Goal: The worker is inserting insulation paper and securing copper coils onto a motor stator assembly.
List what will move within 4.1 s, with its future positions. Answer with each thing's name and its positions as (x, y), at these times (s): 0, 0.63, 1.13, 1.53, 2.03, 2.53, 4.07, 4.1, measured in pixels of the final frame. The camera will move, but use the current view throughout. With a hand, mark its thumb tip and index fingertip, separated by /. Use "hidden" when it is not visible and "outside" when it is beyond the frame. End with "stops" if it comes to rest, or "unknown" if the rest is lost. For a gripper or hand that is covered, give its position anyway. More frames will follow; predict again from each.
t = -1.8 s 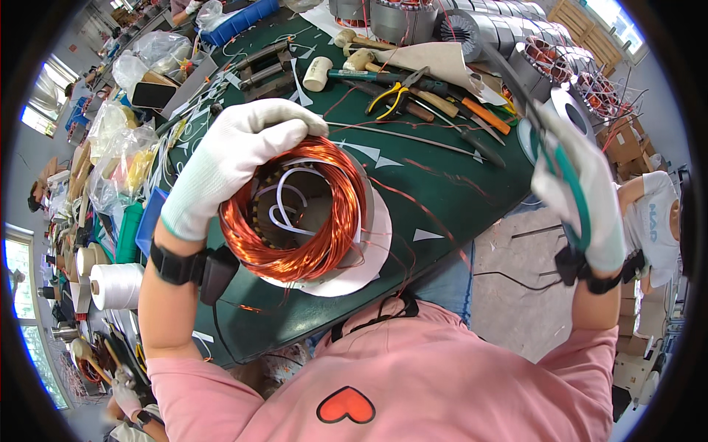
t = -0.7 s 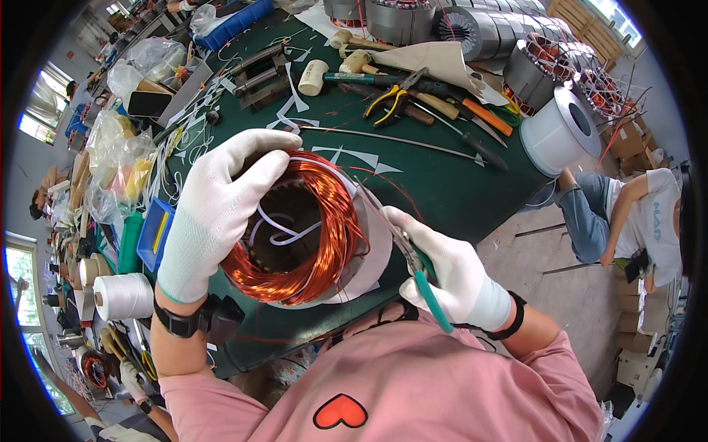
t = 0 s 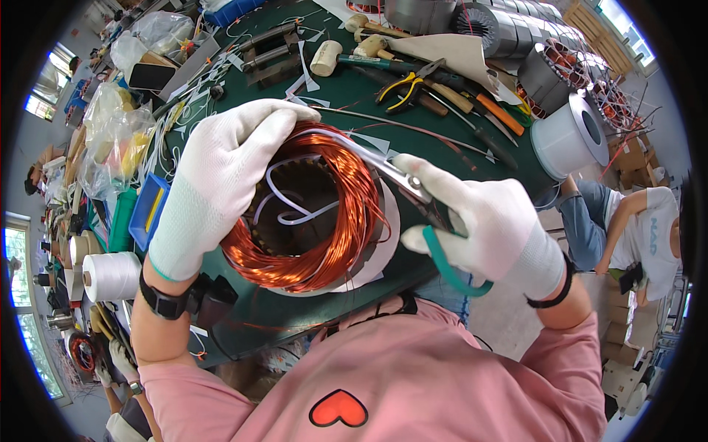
green-handled scissors: (426, 201) (444, 184) (420, 144) (409, 121) (430, 113) (443, 109) stops
white insulation paper strip: (343, 141) (397, 132) (345, 89) (265, 79) (288, 98) stops
left hand: (290, 109)/(311, 127) (357, 128)/(345, 133) (348, 84)/(344, 115) (214, 77)/(226, 50) (335, 291)/(331, 238) (330, 290)/(314, 275) (327, 299)/(310, 308) (325, 299)/(309, 310)
right hand: (410, 242)/(408, 160) (447, 219)/(429, 150) (435, 158)/(397, 105) (428, 127)/(392, 83) (421, 144)/(380, 146) (371, 247)/(343, 232) (377, 243)/(344, 254) (377, 243)/(345, 255)

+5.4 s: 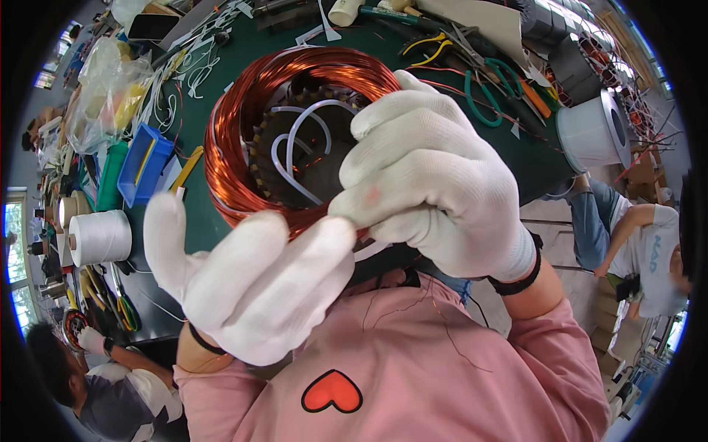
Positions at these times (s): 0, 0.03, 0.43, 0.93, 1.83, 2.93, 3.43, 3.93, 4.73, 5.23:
left hand: (312, 244)/(320, 260) (308, 248)/(318, 265) (328, 253)/(304, 256) (360, 264)/(305, 194) (331, 239)/(316, 257) (330, 259)/(324, 246) (367, 244)/(315, 190) (357, 244)/(338, 246) (205, 241)/(195, 218) (240, 77)/(255, 61)
right hand: (359, 241)/(351, 210) (357, 239)/(350, 210) (350, 234)/(345, 210) (357, 242)/(354, 213) (372, 240)/(359, 216) (387, 226)/(341, 203) (405, 214)/(390, 173) (392, 230)/(373, 189) (466, 235)/(480, 156) (543, 144)/(520, 100)

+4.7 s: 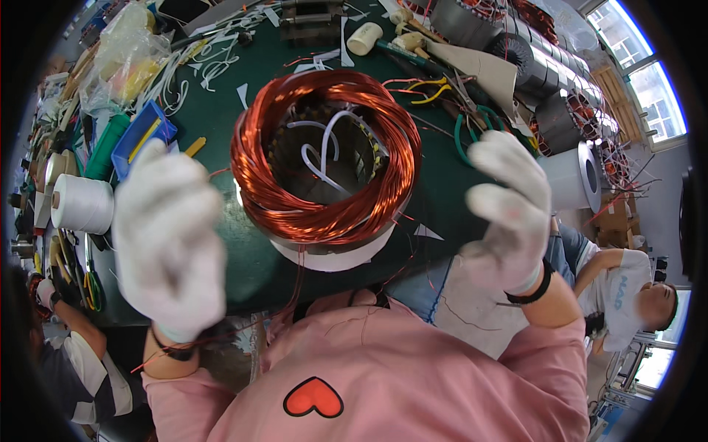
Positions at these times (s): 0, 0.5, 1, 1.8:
left hand: (215, 225)/(219, 198) (282, 84)/(302, 75) (262, 139)/(278, 121) (333, 111)/(342, 78)
right hand: (448, 253)/(468, 189) (518, 185)/(505, 149) (459, 127)/(432, 106) (364, 130)/(354, 104)

